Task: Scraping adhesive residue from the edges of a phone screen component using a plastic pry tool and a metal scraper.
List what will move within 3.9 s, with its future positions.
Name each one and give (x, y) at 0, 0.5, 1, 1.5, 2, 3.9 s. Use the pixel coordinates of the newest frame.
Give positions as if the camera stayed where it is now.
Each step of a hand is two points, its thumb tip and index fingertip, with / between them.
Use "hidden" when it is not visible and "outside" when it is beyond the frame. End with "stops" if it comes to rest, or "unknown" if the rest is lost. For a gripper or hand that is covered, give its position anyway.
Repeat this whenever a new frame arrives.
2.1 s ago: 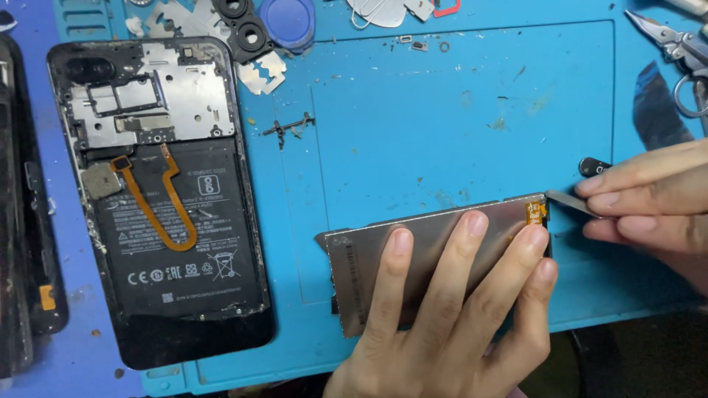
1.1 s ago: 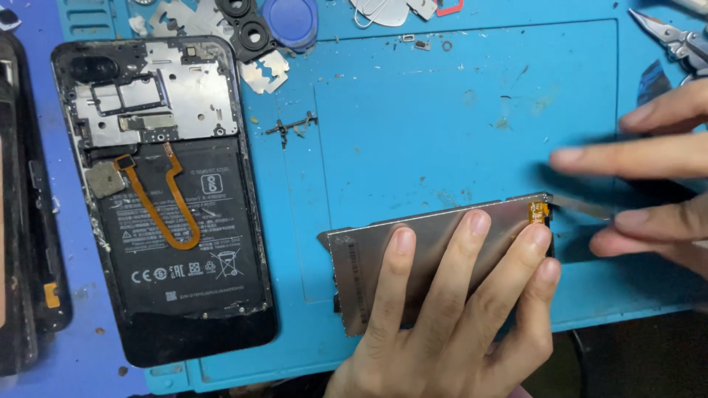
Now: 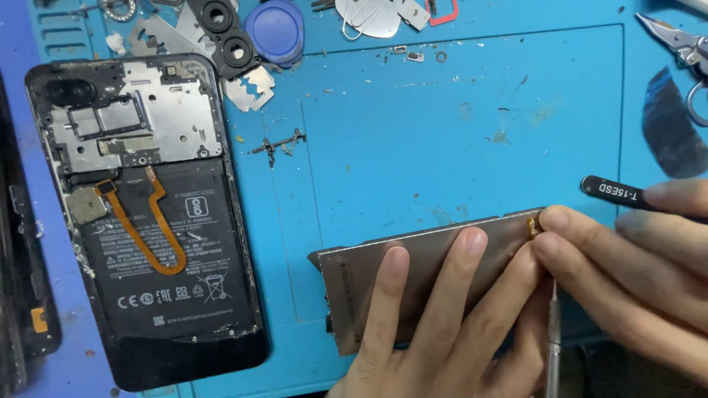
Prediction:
metal scraper: (554, 337) (573, 340) (696, 304) (682, 272) (662, 229) (592, 271)
left hand: (552, 320)/(548, 279) (553, 305)/(533, 295) (546, 301)/(536, 297) (552, 304)/(549, 308) (549, 300)/(548, 302) (559, 318)/(539, 309)
right hand: (596, 267)/(550, 237) (596, 251)/(562, 245) (652, 223)/(671, 214) unknown

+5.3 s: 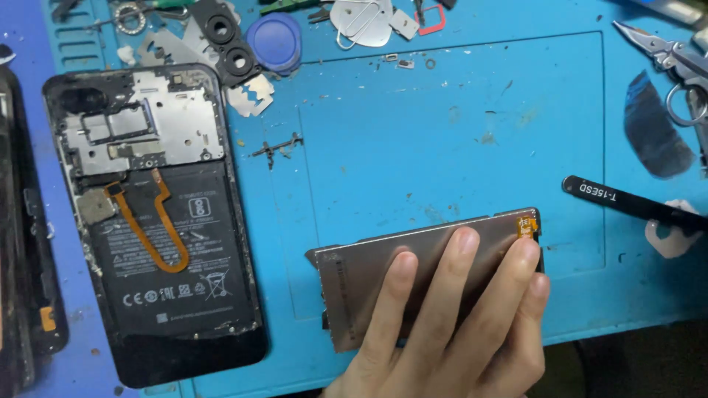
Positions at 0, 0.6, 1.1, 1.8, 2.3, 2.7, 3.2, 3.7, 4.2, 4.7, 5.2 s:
metal scraper: hidden (614, 231) (619, 217) (612, 224) (605, 230) (598, 233) (596, 227) (596, 224) (595, 231) stops
phone screen panel: (431, 280) (427, 292) stops
left hand: (543, 298)/(531, 288) (535, 294)/(532, 286) (534, 295)/(531, 295) (533, 313)/(524, 304) (534, 307)/(519, 301) (533, 305)/(513, 300) (536, 304)/(512, 303) (534, 305)/(512, 299) (532, 305)/(517, 298) (535, 303)/(516, 304) (537, 307)/(521, 305)

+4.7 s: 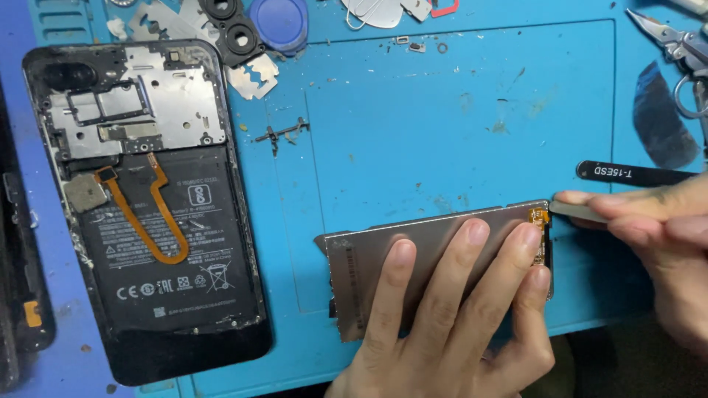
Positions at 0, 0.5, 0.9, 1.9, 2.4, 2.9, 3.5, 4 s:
metal scraper: (597, 217) (603, 213) (598, 215) (599, 214) (597, 215) (610, 218) (601, 218) (600, 233)
left hand: (547, 283)/(529, 283) (551, 286)/(537, 283) (550, 291)/(542, 282) (553, 292)/(551, 283) (553, 282)/(554, 281) (555, 282)/(555, 283) (556, 286)/(554, 284) (554, 286)/(550, 281)
right hand: (633, 216)/(615, 219) (630, 201)/(600, 212) (623, 206)/(597, 211) (630, 210)/(608, 223) (613, 198)/(597, 212) (634, 214)/(630, 220) (626, 220)/(615, 228) (630, 239)/(599, 227)

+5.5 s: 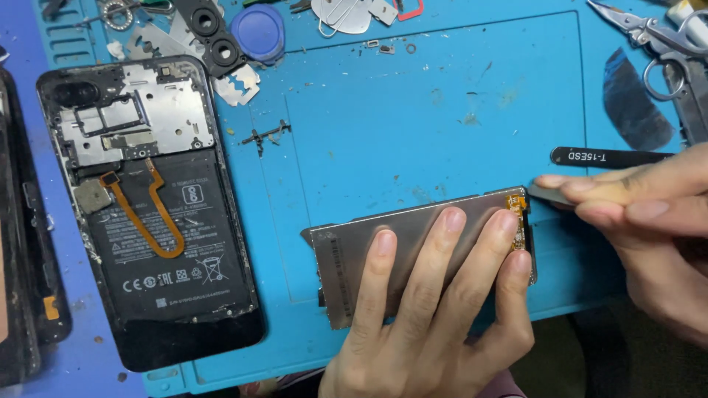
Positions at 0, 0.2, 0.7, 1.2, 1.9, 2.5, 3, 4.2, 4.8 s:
metal scraper: (574, 201) (571, 201) (575, 205) (575, 210) (571, 195) (595, 194) (600, 193) (591, 185) (585, 187)
left hand: (527, 263)/(517, 260) (527, 265)/(515, 261) (525, 268)/(516, 265) (525, 269)/(516, 262) (522, 281)/(518, 262) (512, 257)/(523, 221) (534, 263)/(494, 225) (525, 284)/(518, 258) (525, 295)/(526, 253)
right hand: (600, 201)/(594, 212) (597, 196)/(585, 211) (601, 201)/(604, 214) (603, 206)/(593, 215) (609, 207)/(617, 215) (628, 174)/(615, 172) (640, 178)/(606, 183) (623, 166)/(597, 176) (633, 174)/(643, 167)

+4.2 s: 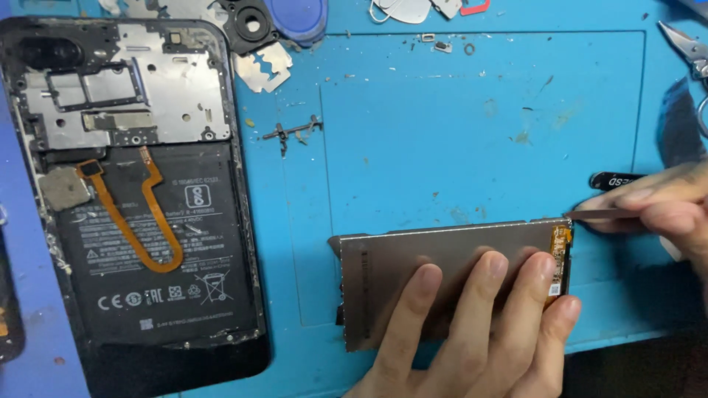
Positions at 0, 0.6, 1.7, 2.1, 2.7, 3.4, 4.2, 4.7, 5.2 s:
metal scraper: (619, 216) (615, 218) (608, 222) (606, 221) (620, 219) (611, 223) outside outside outside
phone screen panel: (455, 284) (459, 279) (461, 279) (457, 278) (465, 277) (463, 276) (483, 312) hidden hidden
left hand: (557, 320)/(566, 299) (566, 338)/(577, 295) (565, 342)/(584, 297) (562, 336)/(583, 294) (568, 337)/(588, 295) (566, 335)/(586, 300) (607, 350)/(640, 338) unknown
right hand: (658, 201)/(626, 208) (669, 211)/(684, 206) (637, 211)/(623, 213) (638, 216)/(651, 210) (569, 288)/(552, 232) (623, 222)/(598, 236) (625, 235)/(684, 254) (632, 196)/(697, 228) (641, 242)/(700, 270)

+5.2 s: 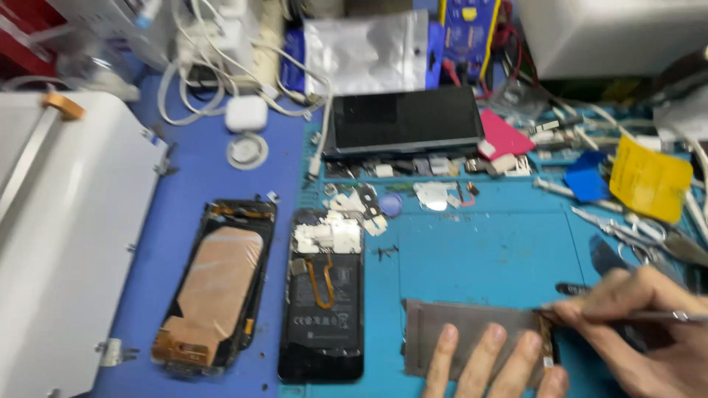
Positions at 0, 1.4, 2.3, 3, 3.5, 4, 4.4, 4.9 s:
metal scraper: (625, 316) (559, 309) (565, 312) (567, 312) (562, 311) (561, 309) (576, 314) (588, 310)
right hand: (564, 306)/(597, 322) (560, 302)/(567, 315) (570, 300)/(574, 313) (580, 305)/(579, 313) (563, 297)/(582, 315) (563, 294)/(574, 313) (575, 295)/(602, 308) (564, 299)/(561, 309)

